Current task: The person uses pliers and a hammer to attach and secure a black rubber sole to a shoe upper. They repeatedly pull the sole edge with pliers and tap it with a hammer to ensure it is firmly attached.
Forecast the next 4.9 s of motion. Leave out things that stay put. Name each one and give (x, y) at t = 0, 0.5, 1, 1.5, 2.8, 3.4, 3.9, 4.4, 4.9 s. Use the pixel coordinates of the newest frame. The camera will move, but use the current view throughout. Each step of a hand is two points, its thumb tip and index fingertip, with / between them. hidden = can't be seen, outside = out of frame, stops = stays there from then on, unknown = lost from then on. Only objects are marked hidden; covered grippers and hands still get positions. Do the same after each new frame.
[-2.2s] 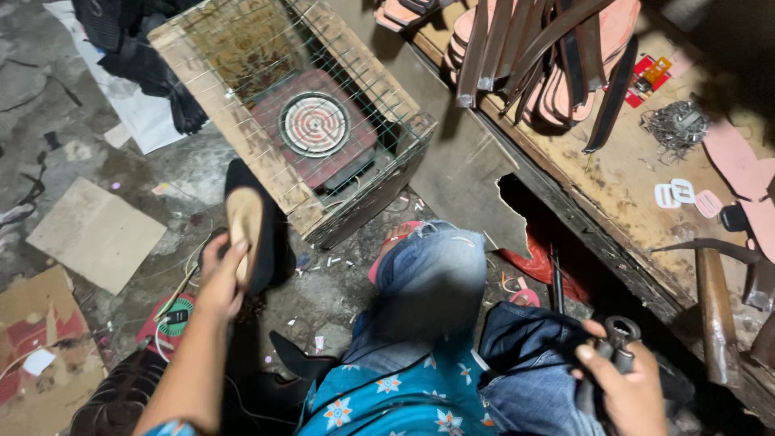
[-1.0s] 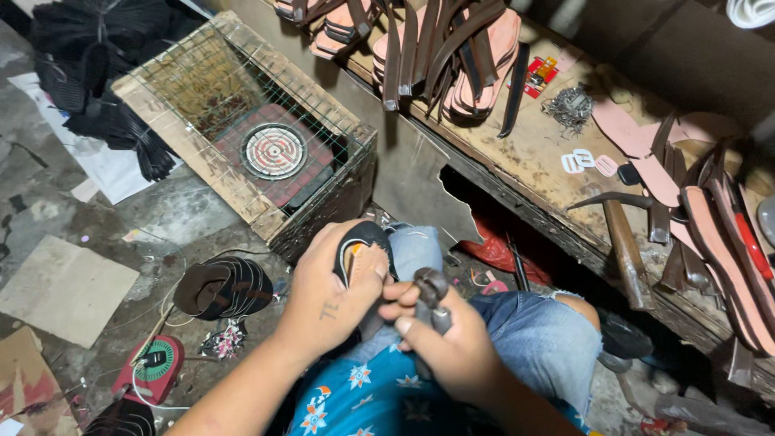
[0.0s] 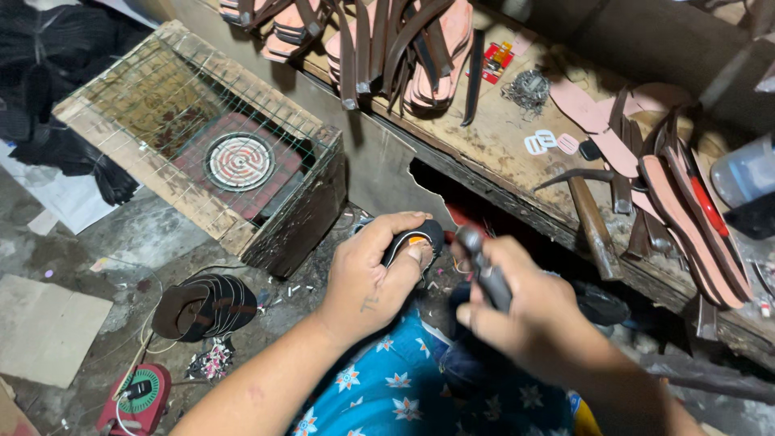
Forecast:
black shoe on wooden last: (409, 248) (404, 280) (408, 289) (416, 239) (434, 278) (433, 273) (433, 290) (461, 267) (449, 267)
metal pincer pliers: (484, 269) (484, 356) (501, 367) (439, 260) (533, 325) (527, 329) (534, 330) (534, 300) (538, 304)
left hand: (419, 250)/(421, 221) (447, 316)/(462, 276) (452, 334)/(471, 291) (415, 235)/(425, 207) (518, 309)/(527, 280) (492, 297)/(520, 266) (504, 319)/(532, 291) (516, 292)/(519, 258) (506, 288)/(522, 265)
right hand: (466, 321)/(469, 265) (504, 400)/(451, 351) (504, 396)/(499, 403) (425, 263)/(442, 243) (521, 336)/(530, 329) (517, 318)/(505, 316) (528, 348)/(541, 320) (516, 292)/(535, 292) (526, 315)/(537, 296)

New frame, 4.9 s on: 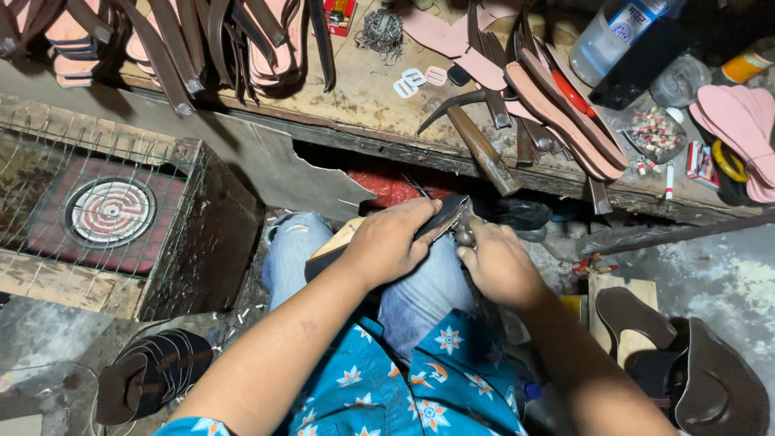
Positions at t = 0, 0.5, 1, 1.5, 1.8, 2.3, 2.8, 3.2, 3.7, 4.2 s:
black shoe on wooden last: (369, 237) (367, 253) (370, 237) (371, 247) (371, 249) (371, 251) (376, 244) (375, 247) (374, 257) (377, 247)
metal pincer pliers: (466, 237) (460, 247) (453, 240) (453, 245) (456, 258) (461, 252) (459, 251) (452, 259) (469, 259) (462, 259)
left hand: (428, 237)/(435, 209) (436, 250)/(449, 217) (435, 237)/(439, 211) (433, 246)/(442, 219) (434, 256)/(440, 221) (437, 250)/(437, 217) (435, 240)/(438, 207) (441, 238)/(444, 211) (447, 262)/(447, 223) (442, 250)/(448, 217)
right hand: (459, 252)/(464, 230) (456, 263)/(469, 256) (449, 252)/(449, 247) (449, 254)/(460, 249) (452, 277)/(459, 265) (457, 268)/(454, 248) (441, 250)/(453, 249) (449, 274)/(458, 261) (461, 272)/(471, 264) (453, 272)/(464, 262)

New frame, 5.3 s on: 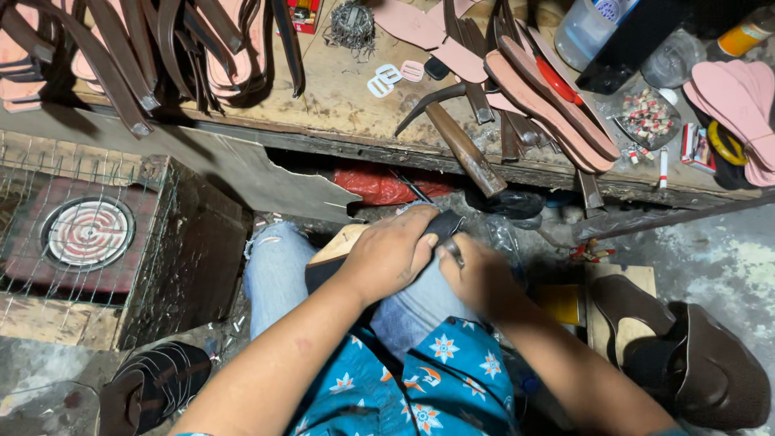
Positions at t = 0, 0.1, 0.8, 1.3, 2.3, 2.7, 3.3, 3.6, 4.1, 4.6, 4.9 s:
black shoe on wooden last: (366, 251) (366, 252) (363, 265) (363, 257) (362, 263) (362, 257) (359, 257) (364, 271) (367, 255) (368, 268) (369, 254)
metal pincer pliers: (453, 252) (453, 257) (463, 257) (455, 259) (468, 253) (453, 250) (454, 250) (468, 265) (451, 259) (465, 269) (449, 257)
left hand: (432, 241)/(435, 210) (433, 246)/(439, 213) (443, 257)/(437, 222) (440, 247)/(442, 217) (447, 255)/(434, 242) (446, 240)/(435, 227) (445, 241)/(433, 231) (451, 263)/(442, 241) (443, 249)/(433, 239) (451, 268)/(444, 241) (438, 244)/(429, 237)
right hand: (443, 256)/(455, 251) (447, 275)/(457, 260) (464, 277)/(471, 265) (451, 281)/(461, 266) (469, 272)/(473, 255) (448, 265)/(458, 258) (452, 261)/(458, 255) (469, 282)/(481, 268) (445, 264)/(458, 262) (469, 286)/(479, 275) (438, 254)/(450, 256)

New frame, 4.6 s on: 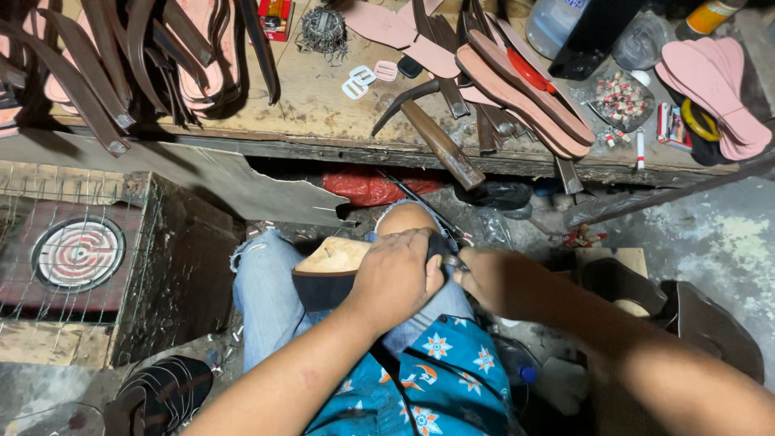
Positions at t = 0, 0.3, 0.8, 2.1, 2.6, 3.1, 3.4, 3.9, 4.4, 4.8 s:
black shoe on wooden last: (356, 269) (357, 255) (357, 263) (358, 268) (358, 262) (358, 270) (356, 257) (358, 258) (369, 260) (368, 267)
metal pincer pliers: (454, 263) (437, 251) (447, 259) (448, 263) (436, 270) (449, 261) (433, 249) (386, 338) (433, 302) (456, 304)
left hand: (438, 263)/(429, 237) (424, 240)/(416, 234) (432, 253)/(427, 240) (429, 261)/(425, 237) (423, 257)/(426, 237) (425, 267)/(419, 241) (416, 246)/(414, 227) (407, 250)/(408, 226) (408, 259)/(410, 232) (418, 265)/(413, 235)
right hand: (459, 279)/(469, 268) (427, 251)/(439, 252) (447, 272)/(452, 256) (445, 271)/(456, 268) (439, 296)/(450, 282) (453, 279)/(455, 267) (427, 253)/(437, 251) (408, 334)/(404, 323) (418, 298)/(414, 304) (438, 295)/(433, 305)

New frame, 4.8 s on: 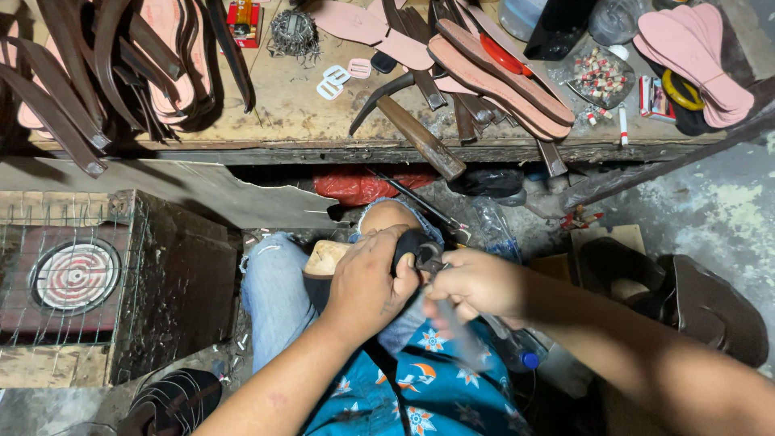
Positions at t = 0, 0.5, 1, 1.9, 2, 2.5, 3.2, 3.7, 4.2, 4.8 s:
black shoe on wooden last: (357, 266) (357, 259) (358, 269) (367, 271) (370, 281) (377, 288) (385, 300) (384, 302) (386, 299) (384, 295)
metal pincer pliers: (446, 297) (423, 297) (439, 315) (441, 86) (428, 77) (432, 90) stops
wooden-handled cobbler hammer: (414, 132) (414, 132) (414, 132) (414, 132) (414, 132) (398, 116) (484, 248) (471, 250) (473, 256) (469, 244)
left hand: (407, 261)/(401, 230) (396, 246)/(404, 228) (402, 270)/(400, 239) (391, 214)/(385, 194) (394, 221)/(396, 211) (401, 261)/(408, 240) (420, 279)/(434, 270) (417, 278)/(437, 265) (422, 269)/(435, 250) (411, 279)/(424, 251)
right hand: (430, 289)/(426, 299) (404, 282)/(410, 299) (428, 294)/(413, 307) (456, 111)/(454, 69) (442, 101)/(440, 61) (410, 146)/(413, 107) (462, 252)/(466, 257) (433, 277)/(449, 264) (439, 265)/(447, 265) (434, 259)/(439, 256)

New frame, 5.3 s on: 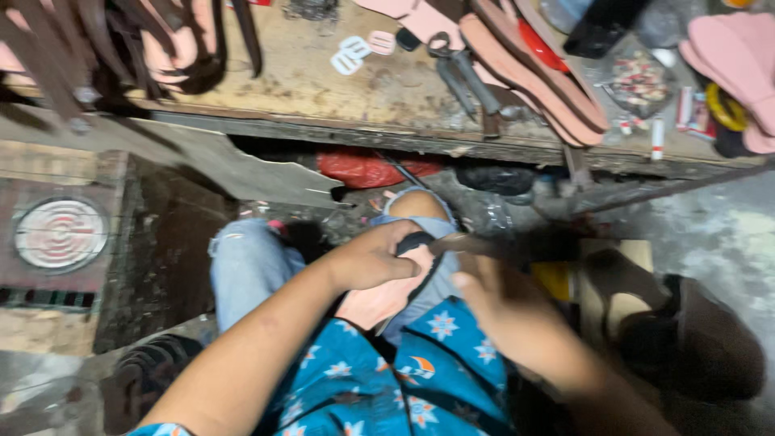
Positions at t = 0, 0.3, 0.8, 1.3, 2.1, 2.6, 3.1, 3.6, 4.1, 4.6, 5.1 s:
black shoe on wooden last: (385, 285) (388, 284) (387, 278) (385, 277) (256, 257) (248, 274) (317, 245) (330, 256) (363, 247) (369, 241) (374, 243)
wooden-handled cobbler hammer: (476, 257) (470, 266) (489, 258) (512, 281) (432, 231) (363, 249) (480, 205) (486, 277) (526, 237) (542, 230) (500, 278)
left hand: (418, 271)/(429, 252) (416, 271)/(427, 250) (414, 268)/(425, 247) (404, 259)/(419, 244) (263, 276)/(267, 216) (265, 289)/(256, 235) (369, 261)/(361, 215) (389, 271)/(393, 231) (378, 257)/(376, 213) (381, 248)/(375, 207) (382, 249)/(376, 206)
right hand: (467, 286)/(472, 257) (440, 278)/(439, 247) (474, 291)/(477, 263) (489, 294)/(480, 286) (428, 255)/(426, 207) (352, 283)/(337, 236) (472, 235)/(474, 187) (462, 291)/(455, 261) (505, 297)/(506, 269) (467, 286)/(472, 277) (480, 266)/(476, 275)

